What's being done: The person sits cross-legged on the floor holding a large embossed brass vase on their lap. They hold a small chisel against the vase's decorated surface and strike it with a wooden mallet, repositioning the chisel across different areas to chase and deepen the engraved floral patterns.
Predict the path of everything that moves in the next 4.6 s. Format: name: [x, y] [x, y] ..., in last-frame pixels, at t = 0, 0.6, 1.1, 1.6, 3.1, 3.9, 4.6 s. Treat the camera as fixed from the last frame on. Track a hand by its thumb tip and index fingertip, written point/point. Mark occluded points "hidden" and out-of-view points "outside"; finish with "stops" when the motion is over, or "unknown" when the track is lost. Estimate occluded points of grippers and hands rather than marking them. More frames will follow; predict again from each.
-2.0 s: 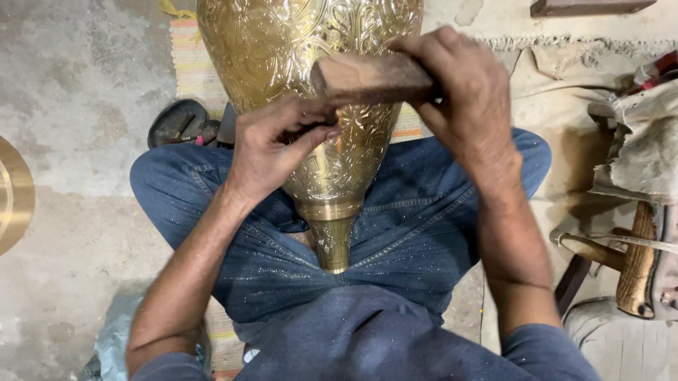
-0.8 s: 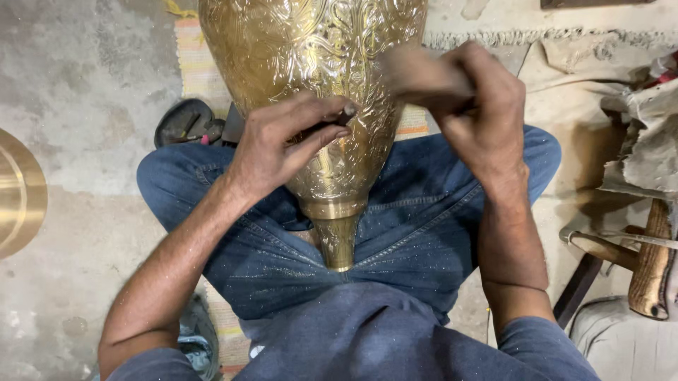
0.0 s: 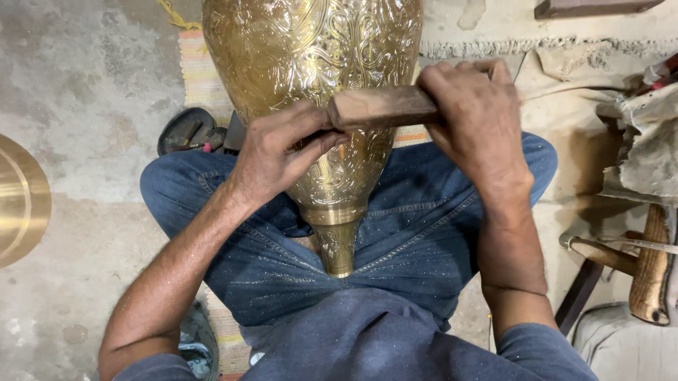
wooden stick mallet: [415, 105] [527, 56] [418, 106] [522, 58] [502, 91] [419, 118] [418, 122]
small metal chisel: [328, 131] [342, 121] [339, 124] [340, 120] [349, 123] stops
left hand: [337, 144]/[339, 118] [337, 144]/[339, 113] [337, 143]/[339, 113] [334, 140]/[338, 109] [339, 144]/[350, 111] stops
right hand: [438, 105]/[431, 86] [446, 87]/[460, 78] [437, 108]/[439, 89] [436, 85]/[446, 86] [427, 96]/[445, 100] [426, 110]/[436, 109] [434, 121]/[439, 116]

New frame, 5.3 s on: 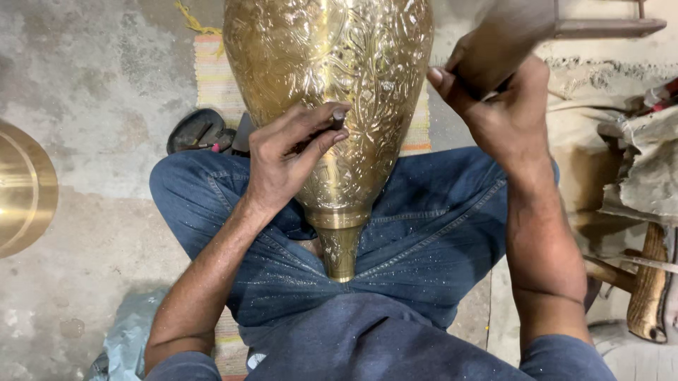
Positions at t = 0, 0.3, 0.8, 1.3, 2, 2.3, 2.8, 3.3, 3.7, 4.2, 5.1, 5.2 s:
wooden stick mallet: [498, 44] [474, 40] [464, 52] [427, 102] [479, 66] [438, 90] [447, 93] [517, 66] [427, 116] [425, 119] [424, 64] [423, 48]
left hand: [339, 137]/[337, 106] [337, 138]/[336, 106] [335, 138]/[332, 108] [340, 137]/[338, 107] [339, 141]/[338, 109] [338, 142]/[339, 109] [338, 142]/[341, 111] [340, 141]/[346, 109] [341, 142]/[349, 110] [340, 146]/[350, 115] [332, 132]/[319, 102] [331, 133]/[321, 103]
right hand: [434, 81]/[454, 68] [433, 83]/[455, 74] [435, 91]/[447, 71] [445, 97]/[445, 81] [442, 96]/[450, 80] [430, 101]/[444, 87] [434, 100]/[442, 100] [447, 101]/[457, 87] [443, 119]/[447, 101] [443, 125]/[442, 110] [429, 68]/[436, 41] [418, 52]/[435, 30]

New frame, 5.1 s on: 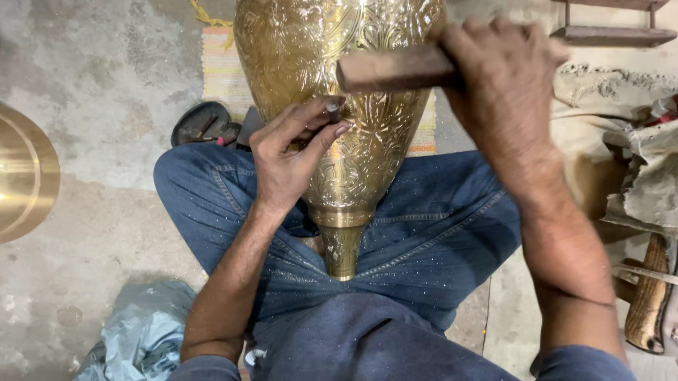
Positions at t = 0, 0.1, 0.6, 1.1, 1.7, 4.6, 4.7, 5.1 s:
wooden stick mallet: [434, 66] [435, 50] [423, 65] [427, 66] [417, 51] [311, 28] [296, 45] [311, 32]
small metal chisel: [332, 111] [334, 115] [331, 118] [331, 116] [333, 116] [312, 120] stops
left hand: [339, 130]/[327, 99] [338, 131]/[329, 101] [337, 131]/[327, 107] [338, 130]/[329, 101] [337, 130]/[330, 107] [324, 123]/[300, 113] [324, 123]/[301, 115] [324, 123]/[300, 108]
right hand: [439, 70]/[447, 43] [429, 53]/[447, 31] [431, 61]/[440, 42] [433, 63]/[442, 41] [422, 72]/[428, 38] [408, 8]/outside [413, 7]/outside [392, 33]/[379, 12]

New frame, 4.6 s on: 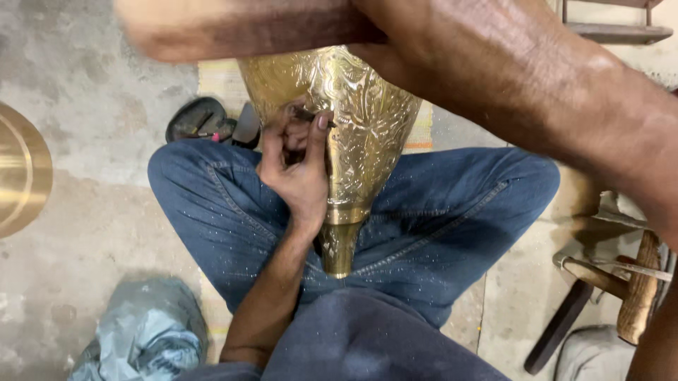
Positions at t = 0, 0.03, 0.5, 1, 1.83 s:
wooden stick mallet: [307, 21] [291, 39] [307, 25] [320, 9] [358, 7]
right hand: [405, 2]/outside [410, 1]/outside [389, 27]/[375, 5] outside/[409, 6] [354, 22]/[367, 11]

